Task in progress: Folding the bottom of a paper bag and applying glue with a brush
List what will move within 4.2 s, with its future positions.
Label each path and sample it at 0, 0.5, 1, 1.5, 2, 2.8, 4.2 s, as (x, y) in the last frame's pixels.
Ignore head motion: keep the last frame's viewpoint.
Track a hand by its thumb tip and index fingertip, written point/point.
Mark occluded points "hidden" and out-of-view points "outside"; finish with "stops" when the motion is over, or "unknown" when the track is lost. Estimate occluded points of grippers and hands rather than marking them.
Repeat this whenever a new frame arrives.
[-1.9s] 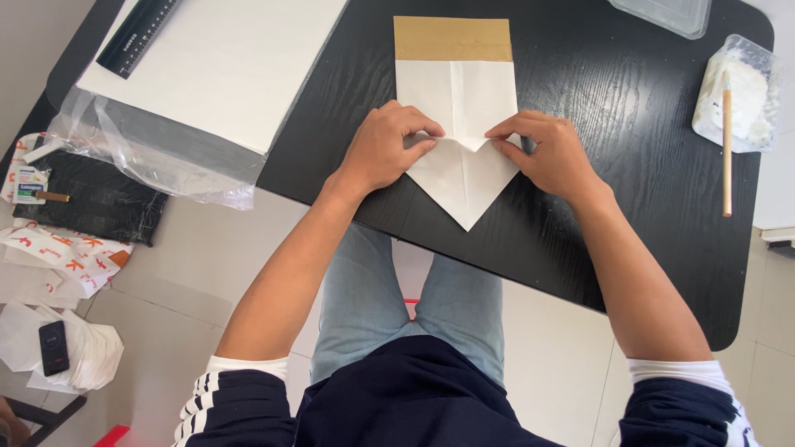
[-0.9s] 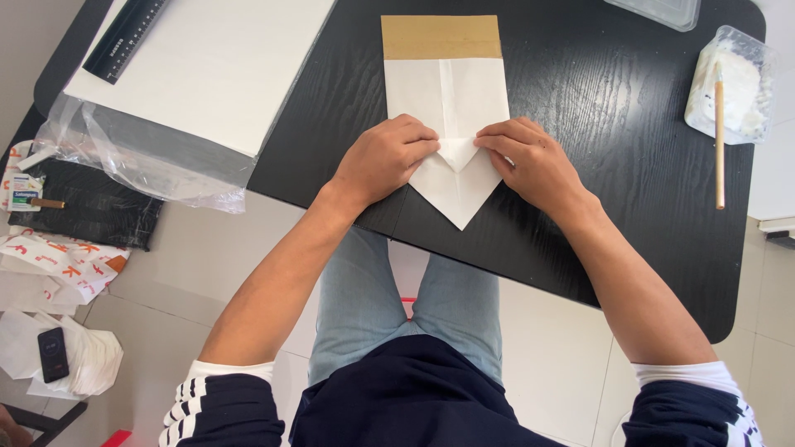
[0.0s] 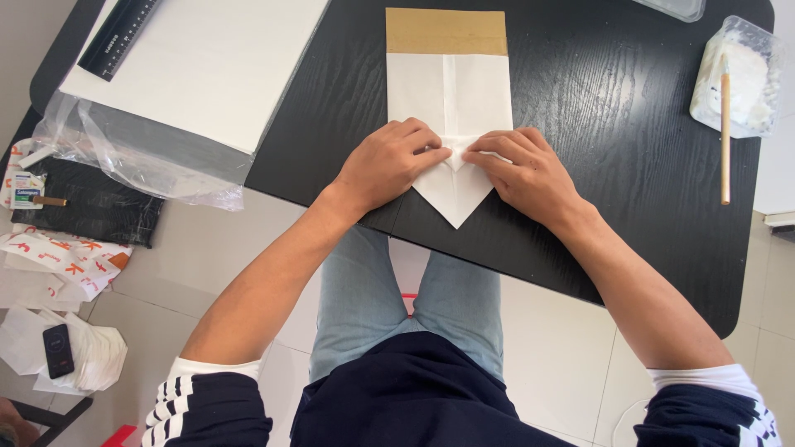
wooden-handled glue brush: (725, 128) (725, 128) (725, 128) (725, 128) (725, 128) (763, 107) outside
left hand: (430, 147)/(439, 155) (435, 148)/(446, 158) (432, 150)/(446, 163) (436, 152)/(448, 166) (427, 154)/(450, 140) (426, 148)/(435, 141) (427, 145)/(441, 124)
right hand: (488, 155)/(471, 157) (481, 160)/(462, 168) (480, 162)/(460, 171) (483, 164)/(462, 176) (609, 132)/(595, 113) (755, 108)/(754, 98) outside

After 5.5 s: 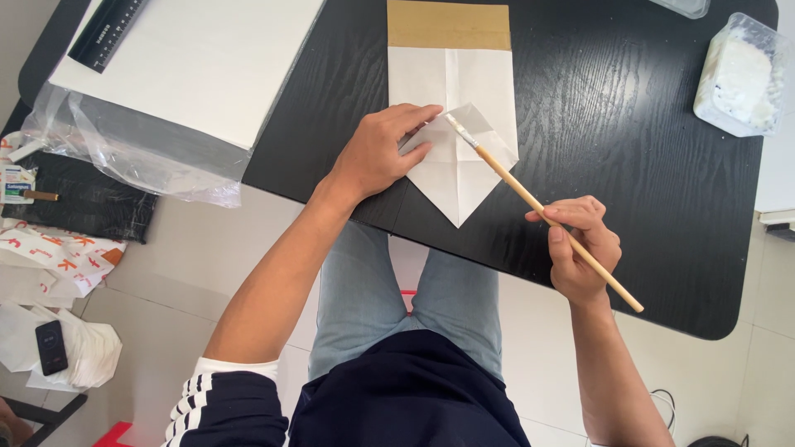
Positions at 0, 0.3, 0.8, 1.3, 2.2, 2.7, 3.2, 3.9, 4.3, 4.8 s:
wooden-handled glue brush: (540, 210) (541, 211) (549, 213) (545, 214) (527, 212) (529, 206) (532, 201) (517, 214) stops
right hand: (552, 222)/(544, 213) (553, 225)/(543, 216) (557, 230)/(549, 219) (550, 223)/(551, 220) (529, 222)/(533, 219) (537, 219)/(539, 222) (541, 217)/(542, 219) (526, 220)/(528, 226) stops

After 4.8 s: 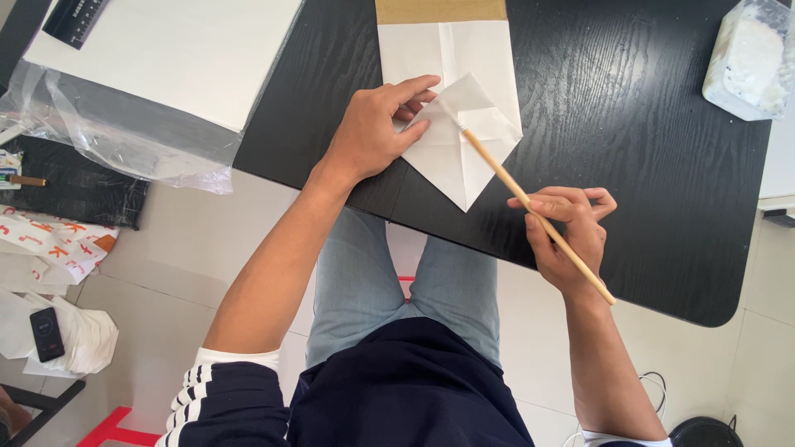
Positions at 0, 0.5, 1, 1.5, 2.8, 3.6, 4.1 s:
wooden-handled glue brush: (523, 199) (531, 192) (536, 190) (532, 195) (584, 185) (717, 33) (671, 37)
right hand: (533, 207)/(535, 213) (540, 206)/(542, 211) (544, 205)/(546, 209) (537, 205)/(541, 211) (599, 207)/(594, 192) (725, 34)/(725, 30) (675, 32)/(672, 36)

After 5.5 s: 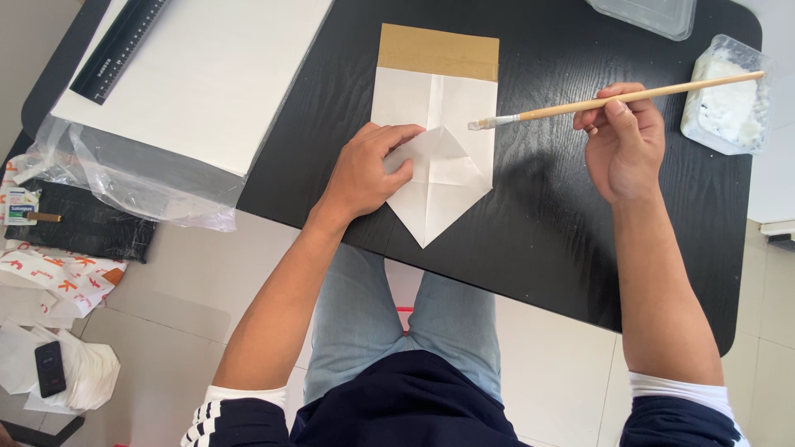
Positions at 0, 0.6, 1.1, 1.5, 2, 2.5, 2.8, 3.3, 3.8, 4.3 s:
right hand: (610, 101)/(602, 99) (605, 104)/(597, 101) (594, 106)/(587, 105) (585, 112)/(581, 109) (584, 113)/(579, 112) (585, 114)/(581, 112) (591, 114)/(586, 111) (597, 109)/(592, 108) (590, 112)/(593, 106) (590, 112)/(597, 105)

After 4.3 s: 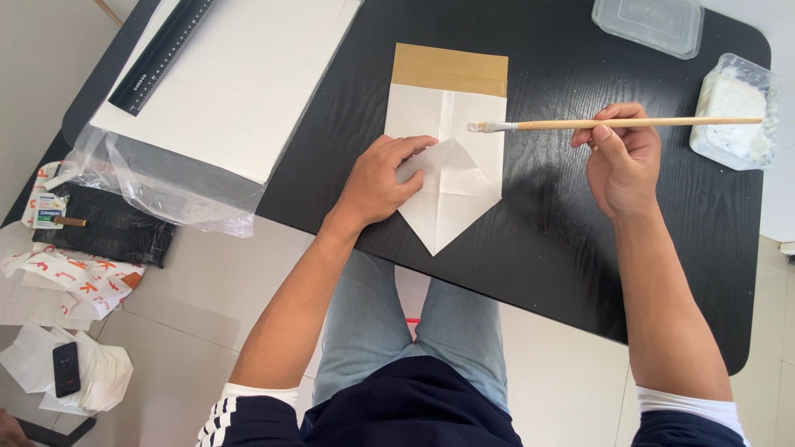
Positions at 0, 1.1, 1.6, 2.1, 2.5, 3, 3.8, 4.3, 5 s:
wooden-handled glue brush: (614, 123) (616, 128) (622, 127) (620, 129) (619, 131) (620, 132) (618, 135) (631, 133) (637, 148)
right hand: (597, 126)/(603, 119) (595, 126)/(593, 123) (586, 126)/(583, 127) (583, 128)/(581, 130) (582, 130)/(581, 131) (583, 131)/(582, 132) (579, 133)/(578, 134) (606, 128)/(604, 129) (613, 145)/(610, 137)

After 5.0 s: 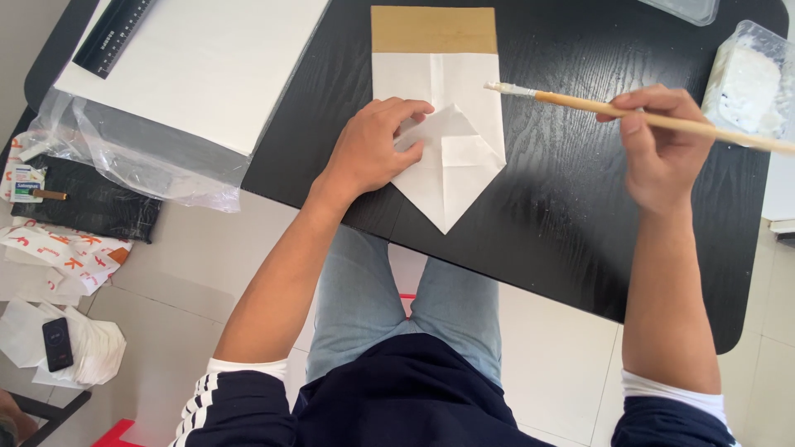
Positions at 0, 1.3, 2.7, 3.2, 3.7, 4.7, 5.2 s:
wooden-handled glue brush: (651, 119) (593, 177) hidden hidden (772, 54) (644, 89) (626, 93)
left hand: (416, 146)/(431, 114) (423, 139)/(450, 106) (425, 142)/(450, 103) (426, 139)/(450, 102) (420, 137)/(446, 108) stops
right hand: (625, 116)/(622, 107) (560, 159)/(550, 158) unknown

